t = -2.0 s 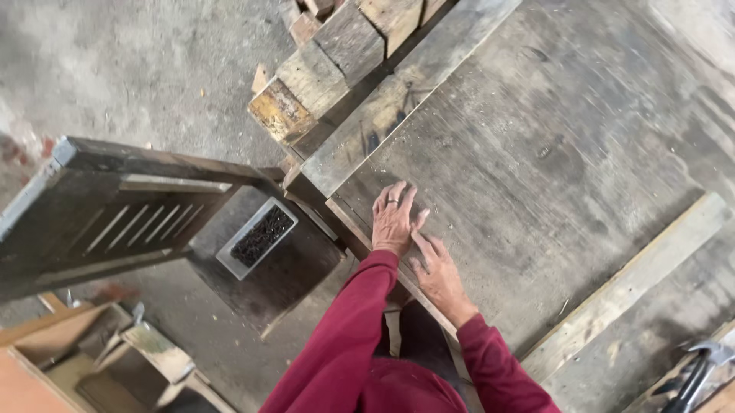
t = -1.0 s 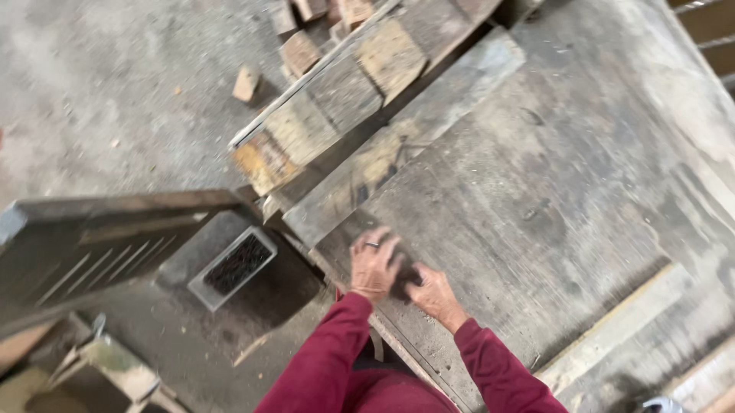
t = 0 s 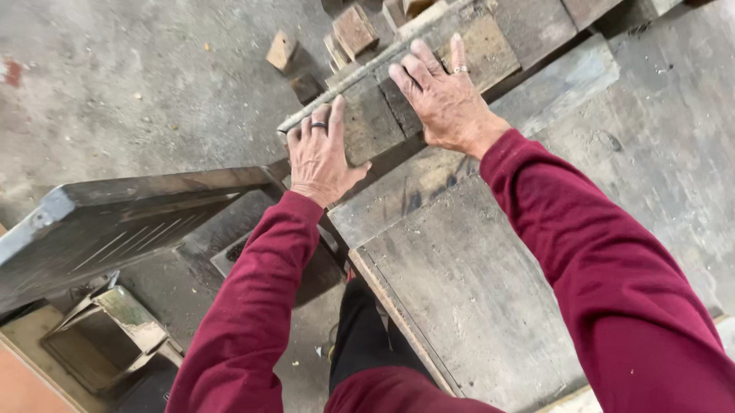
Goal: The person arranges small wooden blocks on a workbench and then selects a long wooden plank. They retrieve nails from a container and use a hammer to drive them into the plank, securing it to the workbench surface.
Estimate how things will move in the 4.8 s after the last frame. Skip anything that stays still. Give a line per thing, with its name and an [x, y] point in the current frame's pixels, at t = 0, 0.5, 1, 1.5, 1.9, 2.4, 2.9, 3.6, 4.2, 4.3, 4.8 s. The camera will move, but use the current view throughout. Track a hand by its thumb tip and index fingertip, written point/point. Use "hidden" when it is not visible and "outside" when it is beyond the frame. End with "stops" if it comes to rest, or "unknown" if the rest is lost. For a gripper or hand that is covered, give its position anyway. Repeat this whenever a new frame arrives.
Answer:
yellow-stained wooden block: [316, 143] [425, 228] [431, 261] stops
pale wooden block: [367, 118] [468, 245] [472, 270] stops
small dark grey wooden block: [416, 94] [529, 262] [564, 292] [578, 286] [577, 283] [583, 296] [567, 306] [557, 372] [555, 362] [558, 358] [526, 338]
large grey wooden block: hidden hidden outside outside outside [568, 265] [559, 271] [557, 270] [534, 325] [537, 323] [613, 345]
left hand: [368, 167]/[335, 93] [441, 276]/[480, 222] [653, 105]/outside outside [638, 154]/outside [514, 271]/[604, 260] [517, 273]/[603, 265] [512, 274]/[608, 278] [507, 322]/[580, 332] [511, 319]/[586, 330] [498, 346]/[571, 338]
right hand: [431, 117]/[395, 65] [516, 283]/[548, 234] [530, 309]/[607, 289] [527, 299]/[609, 281] [530, 300]/[611, 280] [542, 300]/[621, 291] [532, 309]/[606, 300] [523, 371]/[605, 385] [526, 367]/[594, 368] [528, 364]/[599, 368] [586, 348]/[674, 347]

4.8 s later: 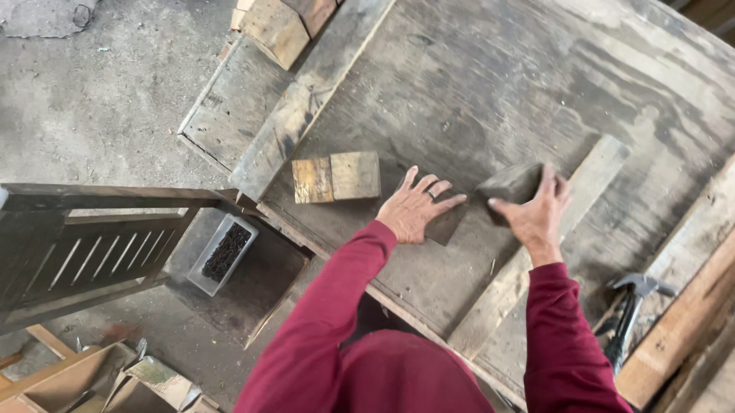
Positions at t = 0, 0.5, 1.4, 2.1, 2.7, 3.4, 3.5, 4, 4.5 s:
yellow-stained wooden block: [312, 180] [312, 180] [322, 170] [213, 115] [242, 118] [237, 100] stops
pale wooden block: [355, 176] [355, 176] [373, 179] [253, 88] [261, 74] stops
small dark grey wooden block: [442, 218] [428, 240] [402, 281] [391, 278] [392, 275] [382, 258] [375, 259] [279, 201] [223, 134]
large grey wooden block: [512, 189] [348, 114] [426, 209] [426, 209] [426, 209] [426, 209] [426, 209] [405, 204] [410, 211]
left hand: [424, 235]/[464, 193] [468, 254]/[470, 187] [360, 209]/[364, 151] [270, 122]/[218, 78] [246, 112]/[213, 108] [350, 255]/[356, 190] [348, 301]/[379, 234] [276, 233]/[251, 183] [234, 161]/[185, 116]
right hand: [491, 202]/[550, 161] [348, 148]/[353, 72] [382, 301]/[426, 268] [377, 301]/[408, 264] [375, 295]/[408, 260] [364, 277]/[396, 239] [352, 273]/[380, 237] [403, 207]/[420, 193] [410, 210]/[428, 198]

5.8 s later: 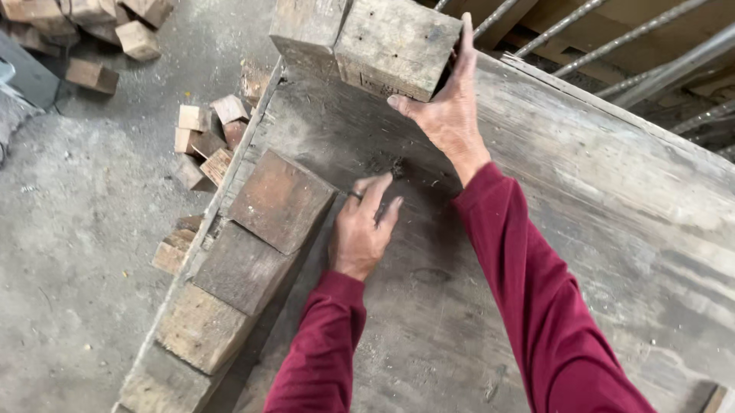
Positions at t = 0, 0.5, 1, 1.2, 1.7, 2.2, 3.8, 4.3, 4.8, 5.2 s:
long weathered wooden block: [396, 46] [440, 246] [452, 266] [455, 280] [467, 403] outside outside outside outside outside
grey wooden cube block: [310, 29] [310, 29] [354, 45] [521, 154] outside outside outside outside outside outside
left hand: [399, 201]/[388, 175] [419, 255]/[426, 187] [416, 213]/[415, 201] [427, 235]/[425, 216] [457, 392]/[455, 330] [435, 390]/[430, 345] outside/[445, 393] unknown
right hand: [382, 107]/[470, 13] [519, 292]/[504, 231] [343, 68]/outside [494, 194]/[574, 117] outside outside outside outside outside outside

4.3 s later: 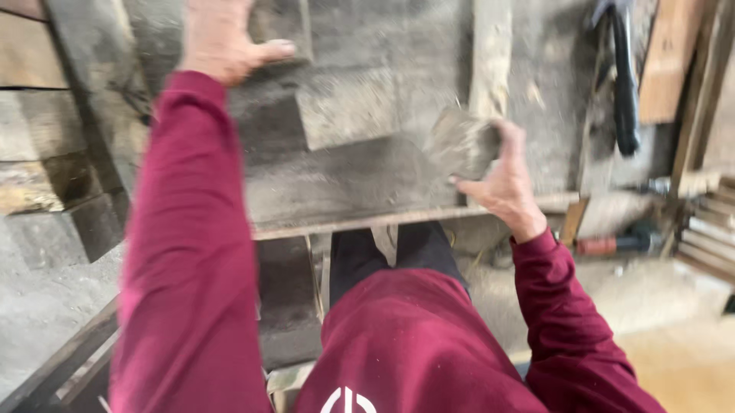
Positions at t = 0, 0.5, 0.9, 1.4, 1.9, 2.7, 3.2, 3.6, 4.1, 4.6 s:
large grey wooden block: [348, 107] [348, 107] [348, 107] [348, 107] [301, 116] [538, 172] [544, 163] [567, 174] [562, 174] [584, 189]
long weathered wooden block: [255, 54] [253, 70] [238, 162] [305, 208] [285, 217] [314, 207] stops
grey wooden cube block: [463, 146] [449, 194] [427, 175] [427, 175] [427, 175] [427, 175] [427, 166] [423, 169] [425, 182] [447, 200]
right hand: [457, 174]/[496, 114] [477, 231]/[477, 182] [505, 222]/[536, 156] [438, 199]/[453, 174] [311, 163]/[265, 96] [531, 209]/[549, 147] [537, 196]/[549, 137] [567, 191]/[563, 145] [557, 195]/[558, 148] [665, 159]/outside

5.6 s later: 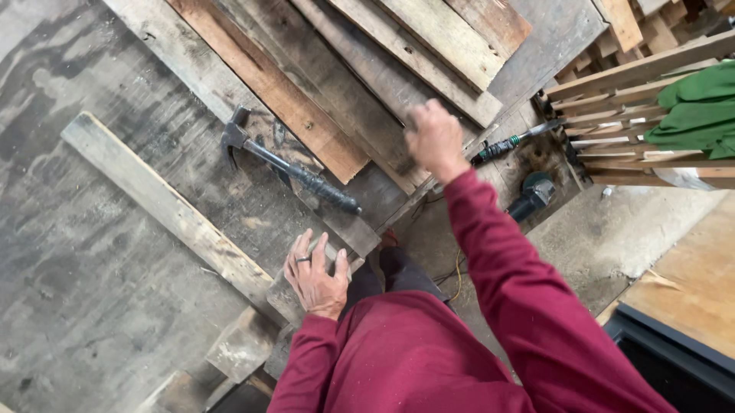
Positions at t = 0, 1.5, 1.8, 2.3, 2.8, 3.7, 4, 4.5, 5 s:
pale yellowish plank: [442, 37] [377, 114] [393, 118] [409, 98] [351, 127] [393, 152] [390, 183] [386, 178] [425, 154]
grey-brown plank: [367, 63] [338, 102] [396, 131] [400, 119] [394, 132] [384, 155] [380, 194] [370, 198] [399, 164]
tan plank with orange end: [491, 21] [491, 21] [491, 21] [491, 21] [491, 21] [421, 136] [409, 187] [402, 184] [438, 147]
left hand: [346, 255]/[326, 236] [379, 128]/[395, 126] [364, 73]/[379, 90] [424, 66]/[365, 83] [370, 181]/[393, 160] [394, 143]/[390, 127] [385, 161]/[379, 146] [385, 175]/[356, 153] [435, 195]/[387, 165]
right hand: [409, 133]/[413, 111] [443, 156]/[431, 130] [446, 150]/[411, 155] [442, 145]/[414, 154] [463, 97]/[462, 74] [448, 161]/[420, 130] [428, 215]/[404, 173] [413, 213]/[392, 180] [457, 232]/[435, 199]

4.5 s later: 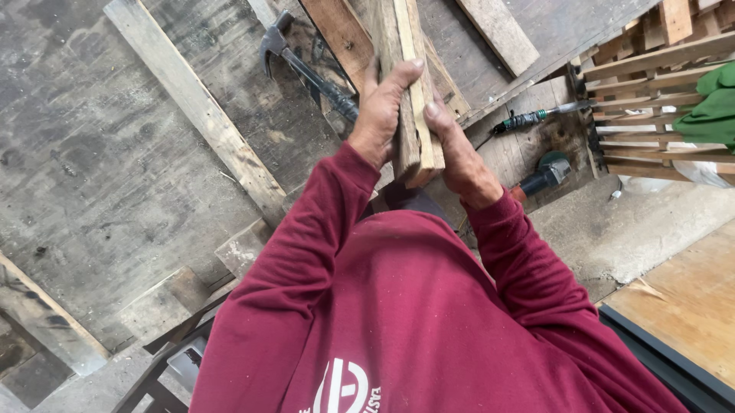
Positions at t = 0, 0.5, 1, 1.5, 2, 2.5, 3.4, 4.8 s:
pale yellowish plank: [413, 86] [459, 67] [493, 18] [512, 6] stops
grey-brown plank: [394, 92] [432, 70] [349, 36] [333, 49] [312, 65] [308, 71] [345, 55] outside
tan plank with orange end: [428, 86] [474, 55] outside [348, 41] [330, 56] [326, 65] [360, 53] outside
reddish-orange plank: [340, 40] [340, 40] [340, 40] [340, 40] [356, 15] [396, 10] [378, 48] outside
left hand: [415, 69]/[389, 53] [458, 104]/[418, 76] [385, 70]/[344, 51] [356, 51]/[373, 55] [340, 83]/[357, 90] [332, 92]/[349, 88] [350, 14]/[371, 17] [513, 9]/[490, 5]
right hand: [432, 112]/[419, 85] [470, 151]/[456, 125] [500, 51]/[537, 8] [413, 108]/[396, 101] [374, 89]/[372, 38] [430, 30]/[423, 1] [400, 50]/[366, 92] [520, 67]/outside

